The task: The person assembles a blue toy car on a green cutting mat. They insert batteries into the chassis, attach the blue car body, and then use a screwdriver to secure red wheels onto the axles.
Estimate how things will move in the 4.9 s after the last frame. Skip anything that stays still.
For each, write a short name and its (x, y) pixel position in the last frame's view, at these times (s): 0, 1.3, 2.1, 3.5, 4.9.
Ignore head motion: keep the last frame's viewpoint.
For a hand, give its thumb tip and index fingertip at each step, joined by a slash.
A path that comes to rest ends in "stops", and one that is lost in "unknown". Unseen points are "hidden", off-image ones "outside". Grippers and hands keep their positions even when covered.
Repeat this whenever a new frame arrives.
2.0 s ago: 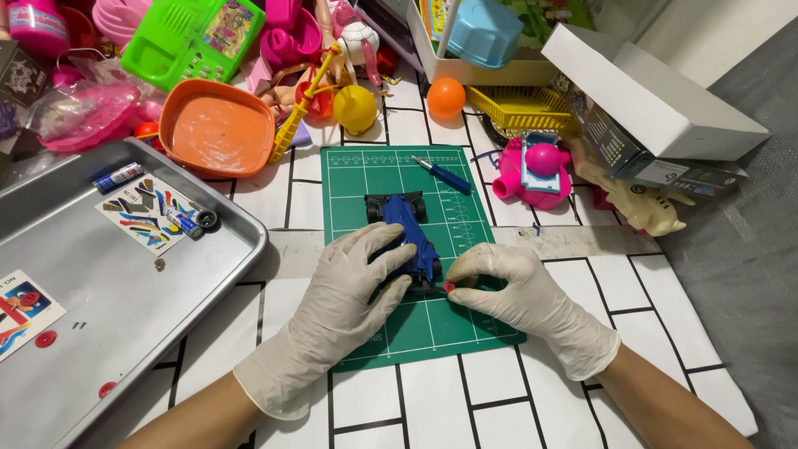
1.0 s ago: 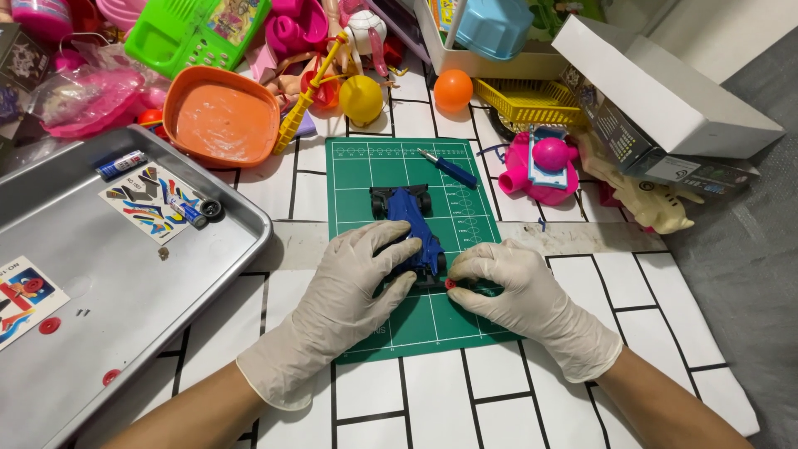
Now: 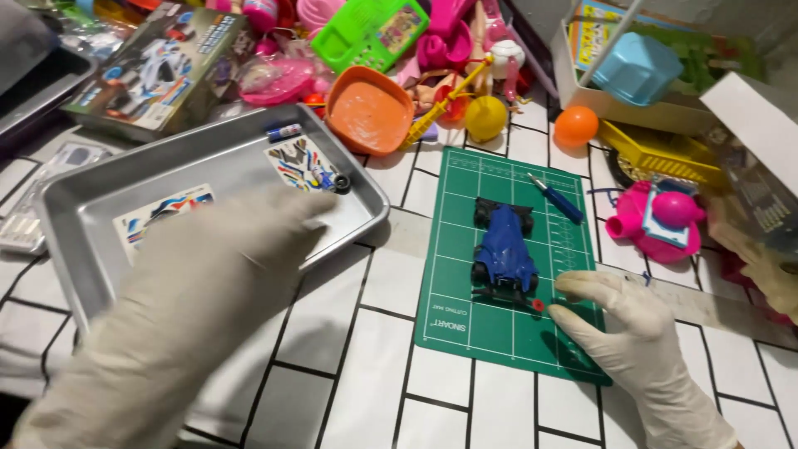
small red roller wheel: hidden (514, 234) (564, 280) (532, 211) (531, 212)
left hand: (318, 240)/(330, 209) (508, 234)/(523, 223) (553, 282)/(565, 267) (512, 254)/(512, 222) (511, 255)/(512, 222)
right hand: (550, 309)/(561, 286) (588, 286)/(595, 270) (564, 284)/(580, 270) (529, 216)/(534, 201) (526, 218)/(531, 199)

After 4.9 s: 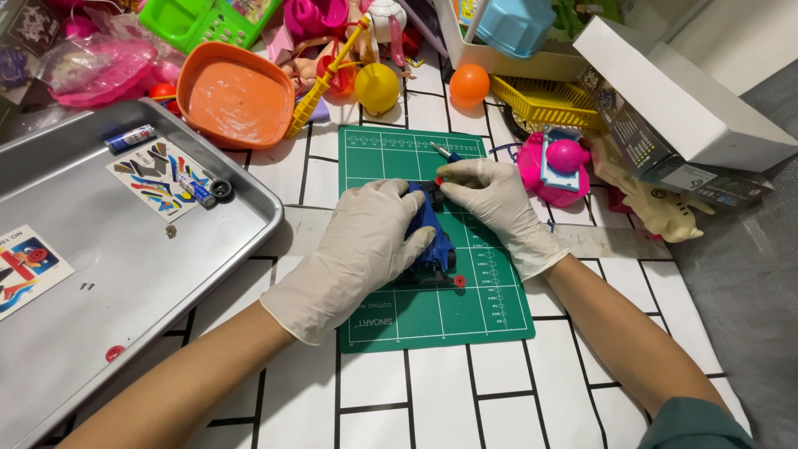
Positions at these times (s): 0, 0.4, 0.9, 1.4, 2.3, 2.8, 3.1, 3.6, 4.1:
small red roller wheel: (36, 256) (36, 256) (36, 256) (36, 256) (42, 249) (69, 220) (160, 200) (290, 171) (399, 147)
left hand: (426, 229)/(422, 194) (426, 231)/(421, 196) (427, 229)/(422, 194) (349, 110)/(347, 118) (12, 265)/(44, 248) (59, 223)/(66, 219) (255, 147)/(279, 142) (413, 143)/(414, 116) (398, 144)/(394, 118)
right hand: (436, 187)/(437, 167) (438, 187)/(433, 170) (441, 185)/(436, 164) (458, 175)/(448, 163) (457, 173)/(446, 164) (459, 171)/(447, 161) (458, 166)/(449, 153) (407, 154)/(410, 132) (397, 160)/(394, 142)

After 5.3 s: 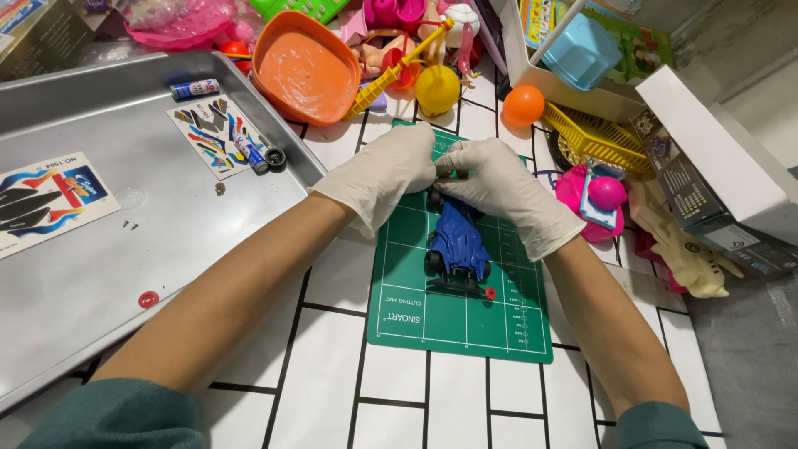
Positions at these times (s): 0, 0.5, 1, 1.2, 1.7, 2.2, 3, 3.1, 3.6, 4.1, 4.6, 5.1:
small red roller wheel: (148, 299) (148, 299) (148, 299) (148, 299) (148, 299) (148, 299) (148, 299) (177, 302) (314, 317) (442, 330) (439, 303) (437, 283)
large car decal sheet: (37, 203) (37, 203) (23, 215) (16, 212) outside outside (17, 193) stops
left hand: (427, 165)/(421, 166) (353, 105)/(356, 98) (68, 219)/(28, 179) (52, 217)/(30, 154) outside (50, 156)/(37, 95) (139, 349)/(148, 331) (166, 342)/(159, 337) (197, 334)/(195, 312) (436, 335)/(442, 309) (434, 328)/(439, 287) (424, 343)/(420, 281)
right hand: (432, 188)/(427, 171) (452, 178)/(443, 155) (501, 217)/(495, 197) (520, 237)/(512, 212) (570, 268)/(563, 253) (581, 277)/(574, 258) (587, 273)/(577, 256) (586, 270)/(576, 255) (567, 289)/(562, 264) (473, 340)/(478, 316) (439, 320)/(443, 306) (440, 285)/(444, 273)

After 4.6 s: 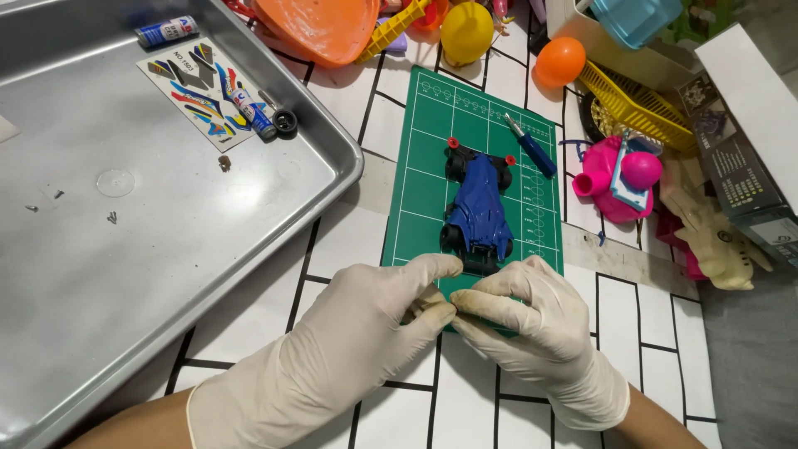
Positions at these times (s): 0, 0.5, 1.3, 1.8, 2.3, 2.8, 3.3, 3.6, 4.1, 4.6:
small red roller wheel: (456, 285) (451, 260) (450, 263) (450, 264) (449, 256) stops
blue-handled screwdriver: (532, 147) (532, 147) (532, 147) (532, 147) (532, 147) (532, 147) (532, 147) (532, 147) (576, 144) (653, 241)
left hand: (447, 313)/(457, 267) (431, 323)/(431, 256) (428, 328)/(444, 253) (431, 324)/(440, 250) (415, 345)/(426, 302) (113, 230)/(109, 203) (123, 215)/(114, 201) (115, 219)/(113, 211) (122, 218)/(134, 203) (499, 378)/(528, 384)
right hand: (454, 305)/(462, 291) (453, 262)/(461, 250) (446, 257)/(458, 251) (442, 264)/(460, 256) (462, 265)/(474, 249) (575, 222)/(582, 200) (595, 198)/(598, 188) (547, 166)/(561, 144) (579, 151)/(584, 141) (670, 241)/(660, 216)

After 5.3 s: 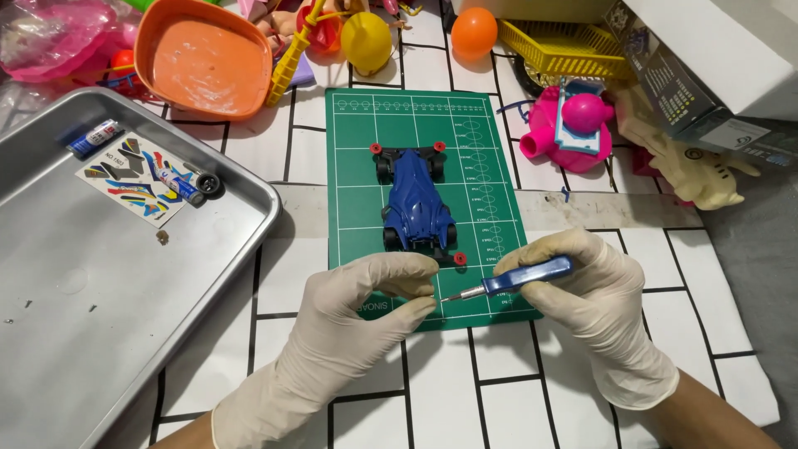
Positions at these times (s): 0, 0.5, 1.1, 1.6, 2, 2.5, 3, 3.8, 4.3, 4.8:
blue-handled screwdriver: (514, 279) (512, 281) (512, 293) (512, 292) (516, 289) (515, 291) (541, 247) (499, 235) stops
tiny metal screw: (440, 301) (439, 299) (437, 300) (434, 302) (436, 300) (433, 302) (466, 261) (457, 255) stops
left hand: (436, 306)/(431, 267) (438, 307)/(431, 270) (437, 305)/(431, 273) (438, 306)/(429, 272) (436, 303)/(427, 274) (437, 305)/(430, 275) (428, 301)/(436, 247) (434, 321)/(434, 243) (438, 323)/(438, 252) (444, 319)/(443, 283)
right hand: (521, 285)/(528, 260) (519, 287)/(528, 261) (521, 305)/(532, 273) (525, 305)/(535, 270) (524, 300)/(538, 266) (524, 302)/(537, 268) (544, 255)/(577, 212) (506, 229)/(519, 193) (498, 230)/(509, 197) (502, 235)/(510, 200)

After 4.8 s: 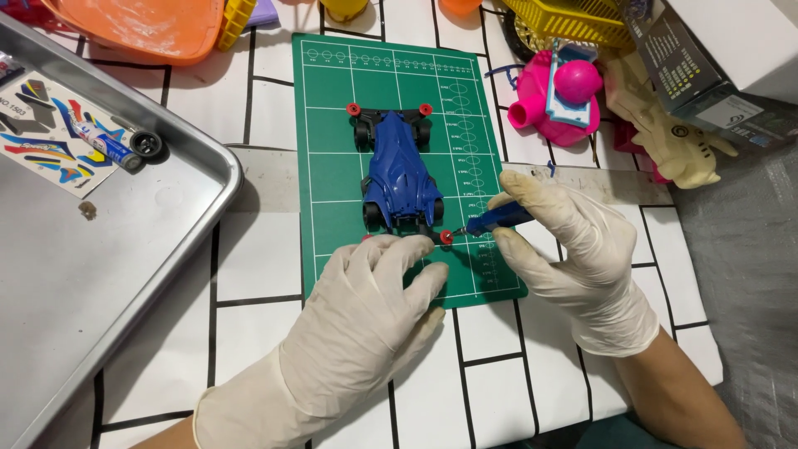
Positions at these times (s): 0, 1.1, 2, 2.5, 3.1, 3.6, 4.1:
left hand: (431, 302)/(433, 264) (427, 316)/(430, 262) (438, 316)/(420, 248) stops
right hand: (501, 214)/(515, 175) (504, 219)/(510, 197) (509, 214)/(512, 199) (507, 221)/(513, 197) stops

